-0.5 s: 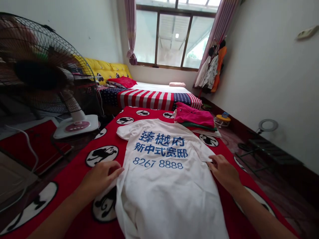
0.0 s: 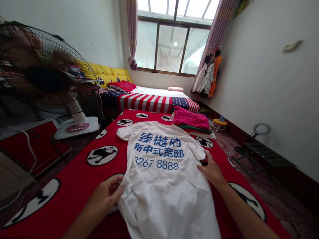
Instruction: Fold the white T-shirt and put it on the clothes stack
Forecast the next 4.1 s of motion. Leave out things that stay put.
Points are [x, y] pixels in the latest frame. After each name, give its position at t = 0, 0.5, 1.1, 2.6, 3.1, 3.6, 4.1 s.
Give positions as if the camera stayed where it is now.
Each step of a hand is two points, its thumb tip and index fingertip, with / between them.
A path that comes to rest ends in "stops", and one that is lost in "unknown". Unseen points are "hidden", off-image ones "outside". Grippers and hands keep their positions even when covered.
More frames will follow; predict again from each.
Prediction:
left hand: [128, 185]/[127, 182] [107, 184]/[108, 174] [160, 157]/[160, 146] [157, 160]/[157, 150] [128, 163]/[130, 156] [144, 132]/[146, 129] [162, 134]/[163, 135]
right hand: [200, 163]/[204, 152] [209, 156]/[209, 156] [206, 138]/[207, 138] [192, 181]/[188, 168] [211, 180]/[210, 175] [192, 142]/[190, 141] [197, 129]/[197, 129]

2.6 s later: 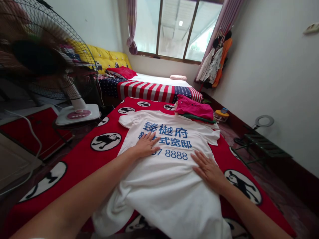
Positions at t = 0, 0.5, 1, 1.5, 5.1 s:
white T-shirt with blue print: [163, 159] [164, 156] [164, 154] [164, 154] [161, 140]
left hand: [160, 148]/[160, 138] [131, 149]/[133, 143] [147, 120]/[149, 118] [165, 123]/[165, 124] [152, 115]/[148, 107]
right hand: [194, 167]/[190, 155] [212, 166]/[211, 162] [195, 131]/[193, 130] [201, 118]/[201, 119] [181, 114]/[184, 107]

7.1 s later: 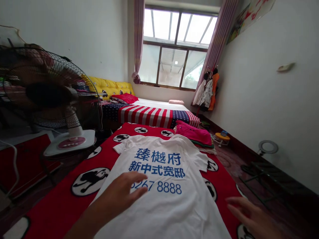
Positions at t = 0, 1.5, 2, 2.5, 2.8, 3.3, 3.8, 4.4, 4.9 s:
white T-shirt with blue print: [157, 187] [156, 178] [158, 181] [158, 181] [157, 183] [156, 188] [153, 190] [156, 184] [158, 188]
left hand: [143, 188]/[144, 177] [161, 166]/[158, 156] [161, 165]/[158, 156] [161, 164]/[158, 156] [161, 164]/[158, 156] [160, 165]/[157, 157] [164, 177]/[164, 166] [150, 150]/[148, 144] [143, 148]/[140, 143]

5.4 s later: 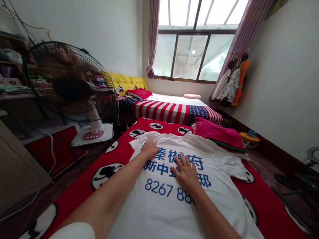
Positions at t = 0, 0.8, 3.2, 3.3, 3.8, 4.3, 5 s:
white T-shirt with blue print: [175, 190] [174, 192] [184, 203] [185, 198] [190, 213] [192, 218] [192, 217]
left hand: [159, 148]/[156, 142] [130, 127]/[127, 126] outside outside outside outside outside

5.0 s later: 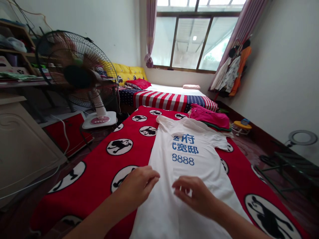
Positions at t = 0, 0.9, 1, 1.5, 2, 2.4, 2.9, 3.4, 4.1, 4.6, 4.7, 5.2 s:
white T-shirt with blue print: [180, 162] [180, 159] [180, 158] [182, 155] [182, 152] [181, 152] [181, 153] [181, 154] [180, 154] [180, 156] [180, 158] [182, 163]
left hand: [156, 177]/[160, 180] [171, 161]/[168, 148] [170, 161]/[168, 148] [158, 123]/[157, 117] [163, 115]/[163, 115] [164, 114]/[165, 114] [165, 117]/[163, 118] unknown
right hand: [178, 191]/[175, 190] [183, 133]/[182, 128] [176, 134]/[175, 130] [183, 132]/[185, 129] [182, 130]/[180, 125] [187, 130]/[186, 125] [186, 131]/[185, 126] [185, 131]/[184, 127] [184, 130]/[184, 127] [185, 130]/[185, 127] [184, 130]/[184, 128] [189, 139]/[189, 134]

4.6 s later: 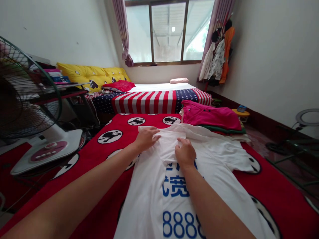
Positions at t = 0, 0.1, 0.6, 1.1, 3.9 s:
white T-shirt with blue print: [179, 196] [179, 199] [183, 218] outside [170, 230]
left hand: [158, 135]/[159, 130] [162, 145]/[160, 135] [170, 196]/[167, 169] unknown
right hand: [180, 145]/[178, 139] [178, 145]/[177, 140] [188, 164]/[187, 152] unknown

